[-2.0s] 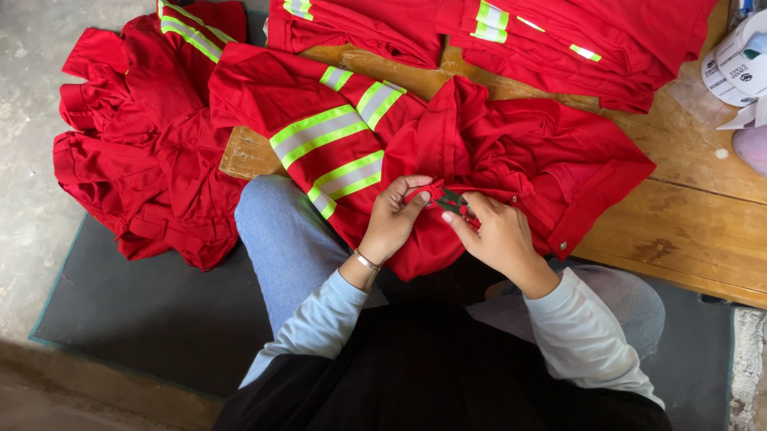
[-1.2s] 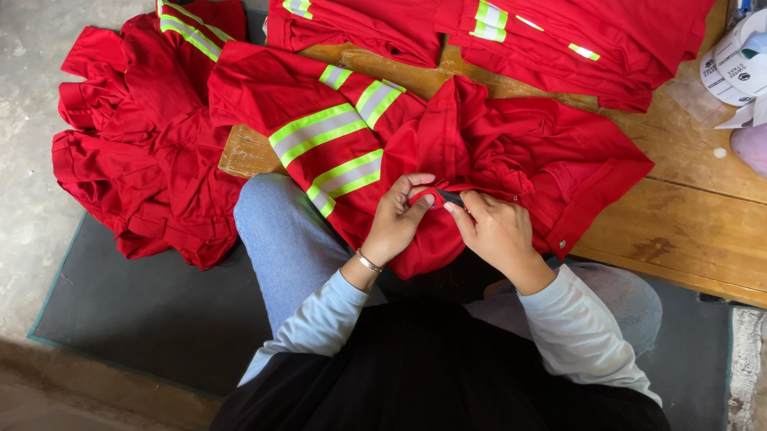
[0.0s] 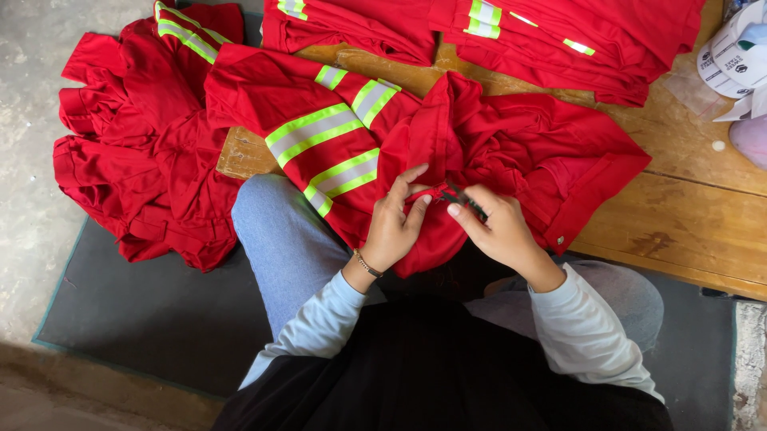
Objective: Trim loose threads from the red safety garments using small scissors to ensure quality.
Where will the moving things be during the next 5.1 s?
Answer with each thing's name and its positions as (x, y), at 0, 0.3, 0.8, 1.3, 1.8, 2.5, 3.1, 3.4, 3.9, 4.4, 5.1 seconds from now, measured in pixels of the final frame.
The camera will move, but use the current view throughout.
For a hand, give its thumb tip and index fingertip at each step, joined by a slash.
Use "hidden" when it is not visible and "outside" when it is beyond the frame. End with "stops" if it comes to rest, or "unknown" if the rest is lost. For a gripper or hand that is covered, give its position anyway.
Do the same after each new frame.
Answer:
small black thread snips: (465, 201) (473, 193) (473, 189) (492, 171) (493, 180) (504, 183) (504, 181) (499, 183) (497, 185) (500, 187) (517, 178)
left hand: (427, 198)/(429, 167) (425, 190)/(436, 181) (423, 170)/(422, 180) (434, 203)/(419, 169) (444, 175)/(461, 160) (465, 184)/(458, 181) (470, 187)/(483, 171) (475, 185)/(475, 184) (455, 171)/(454, 166) (430, 227)/(429, 231) (442, 207)/(446, 197)
right hand: (453, 206)/(457, 203) (458, 191)/(465, 198) (459, 193)/(470, 205) (470, 180)/(474, 191) (463, 200)/(463, 184) (464, 196)/(473, 176) (462, 199)/(473, 181) (467, 202)/(475, 190) (461, 206)/(469, 189) (469, 204)/(474, 191) (489, 188)/(478, 177)

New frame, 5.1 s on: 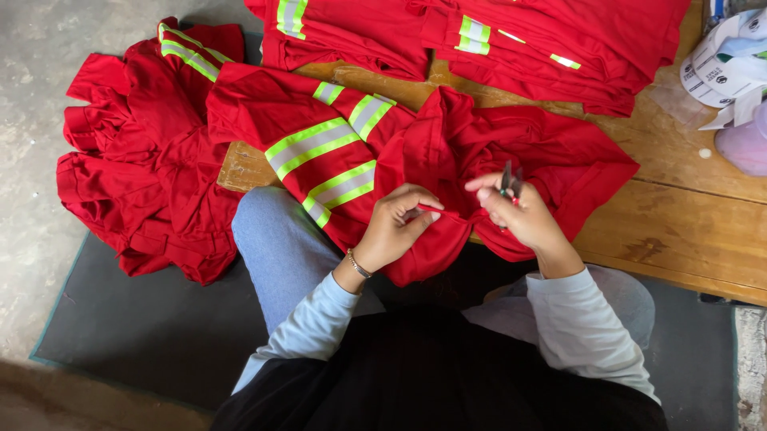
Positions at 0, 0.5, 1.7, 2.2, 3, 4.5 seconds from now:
small black thread snips: (511, 186) (489, 211) (468, 165) (466, 162) (459, 165) (446, 176)
left hand: (438, 215)/(442, 205) (436, 239)/(433, 226) (409, 217)/(403, 193) (430, 161)/(429, 162) (420, 163)/(412, 184) (422, 171)/(425, 171)
right hand: (483, 196)/(473, 186) (464, 212)/(467, 214) (460, 172)/(462, 172) (454, 177)/(462, 149) (456, 175)/(460, 157) (446, 184)/(450, 171)

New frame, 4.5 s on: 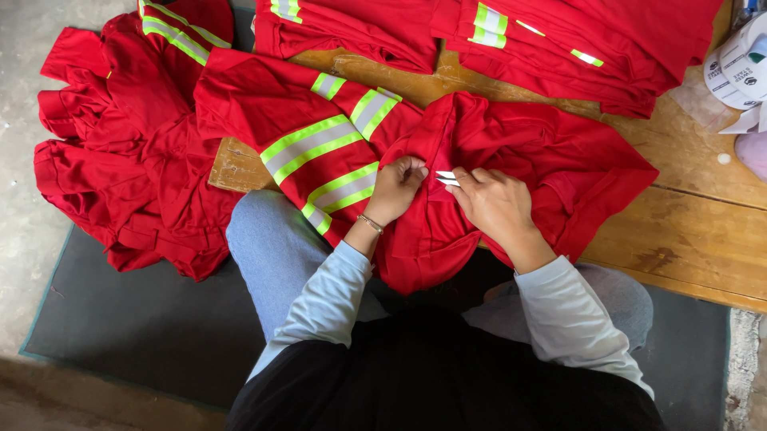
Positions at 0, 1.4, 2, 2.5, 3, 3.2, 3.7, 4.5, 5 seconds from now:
small black thread snips: (452, 180) (447, 178) (477, 171) (480, 172) (475, 178) (483, 170) (478, 174) (533, 149) (531, 153)
left hand: (426, 171)/(428, 170) (424, 174)/(427, 173) (431, 232)/(431, 230) (440, 167)/(420, 146) (438, 165)/(433, 160) (432, 163)/(430, 161) (423, 165)/(424, 162) (418, 166)/(418, 159) (398, 208)/(391, 188)
right hand: (452, 188)/(456, 174) (448, 187)/(453, 174) (455, 177)/(462, 169) (464, 181)/(463, 178) (457, 182)/(456, 188) (466, 184)/(462, 190) (461, 189)/(459, 186) (507, 153)/(512, 145) (505, 155)/(512, 129)

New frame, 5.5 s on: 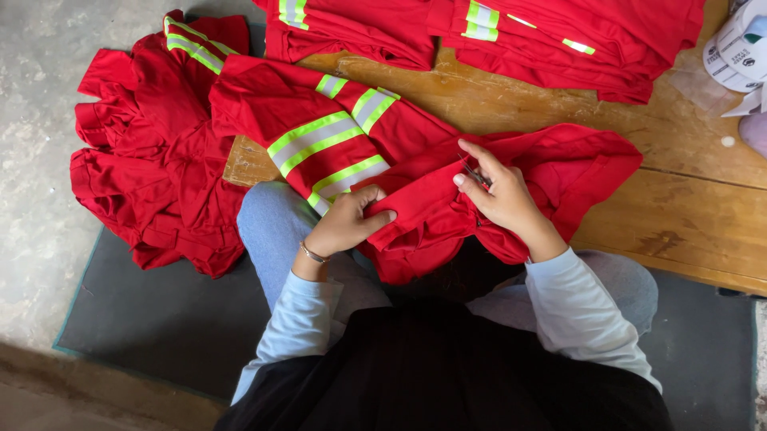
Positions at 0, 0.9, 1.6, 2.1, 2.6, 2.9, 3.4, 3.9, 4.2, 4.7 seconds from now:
small black thread snips: (476, 176) (463, 189) (457, 203) (473, 201) (463, 195) (481, 186) (484, 188) (490, 187) (480, 194) (470, 197)
left hand: (390, 217)/(387, 211) (430, 170)/(433, 162) (434, 174)/(438, 167) (436, 178)/(440, 170) (443, 176)/(441, 172) (458, 201)/(458, 184) (462, 191)/(458, 188) (447, 177)/(447, 176) (450, 177)/(450, 177) (453, 181)/(450, 180)
right hand: (462, 178)/(462, 145) (450, 200)/(463, 183) (432, 208)/(445, 172) (450, 202)/(461, 187) (462, 192)/(462, 187) (466, 181)/(470, 187) (467, 181)/(473, 186) (472, 189)/(476, 176) (471, 201)/(476, 189) (462, 201)/(464, 194)

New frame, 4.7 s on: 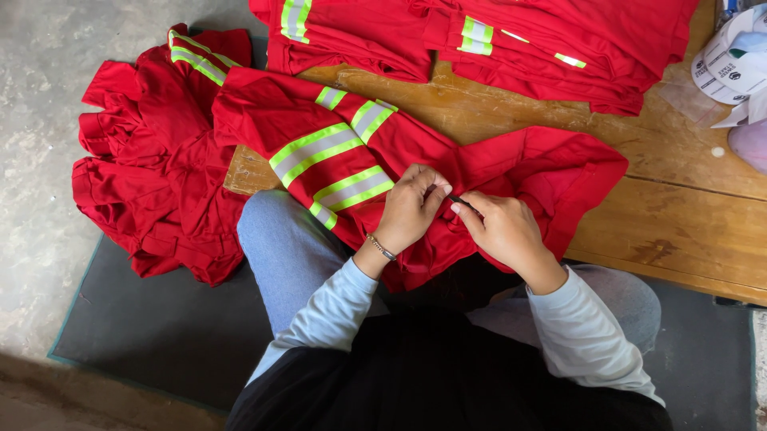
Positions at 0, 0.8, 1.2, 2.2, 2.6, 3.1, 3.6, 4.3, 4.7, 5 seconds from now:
red safety trousers with reflective stripes: (419, 171) (426, 176) (429, 174) (439, 171) (443, 152) (443, 161) (431, 169) (424, 169) stops
small black thread snips: (465, 204) (513, 143) (571, 134) (592, 145) (654, 142) (640, 145) (587, 148) (558, 191) (448, 218) (450, 221)
left hand: (448, 188)/(445, 188) (424, 234)/(411, 210) (406, 221)/(417, 223) (443, 240)/(417, 181) (405, 108)/(419, 74) (421, 185)/(418, 173) (377, 194)/(382, 195) (372, 211)/(382, 206) (399, 180)/(410, 171) (424, 194)/(424, 193)
right hand: (457, 208)/(459, 201) (499, 137)/(498, 135) (536, 128)/(552, 130) (552, 149)/(569, 130) (627, 121)/(636, 115) (610, 126)/(627, 117) (562, 159)/(564, 150) (542, 189)/(544, 189) (456, 224)/(447, 202) (457, 227)/(449, 205)

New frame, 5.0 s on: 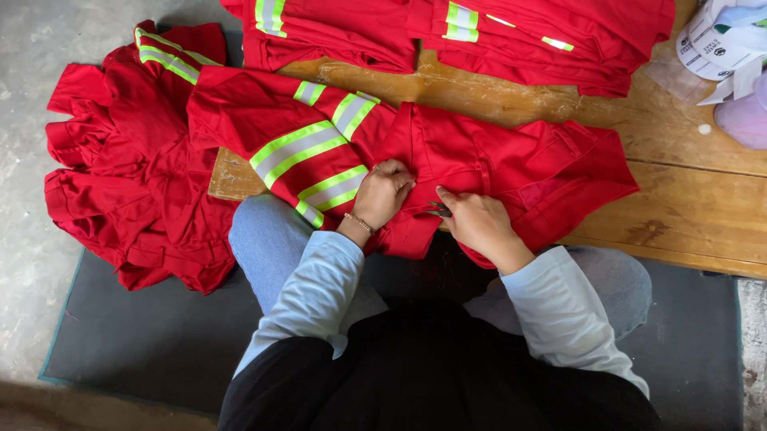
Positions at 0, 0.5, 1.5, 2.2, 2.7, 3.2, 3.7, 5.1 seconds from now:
small black thread snips: (440, 211) (436, 187) (433, 203) (429, 202) (427, 198) (439, 194) (423, 201) (564, 134)
left hand: (412, 185)/(413, 183) (414, 186)/(410, 184) (416, 195)/(415, 196) (416, 195)/(410, 191) (411, 186)/(407, 183) (416, 197)/(409, 199) (408, 198)/(404, 199) (344, 199)/(335, 188)
right hand: (448, 217)/(439, 195) (433, 195)/(429, 172) (439, 216)/(444, 207) (436, 216)/(438, 203) (434, 213)/(437, 195) (442, 211)/(445, 190) (433, 212)/(427, 196) (570, 143)/(558, 137)

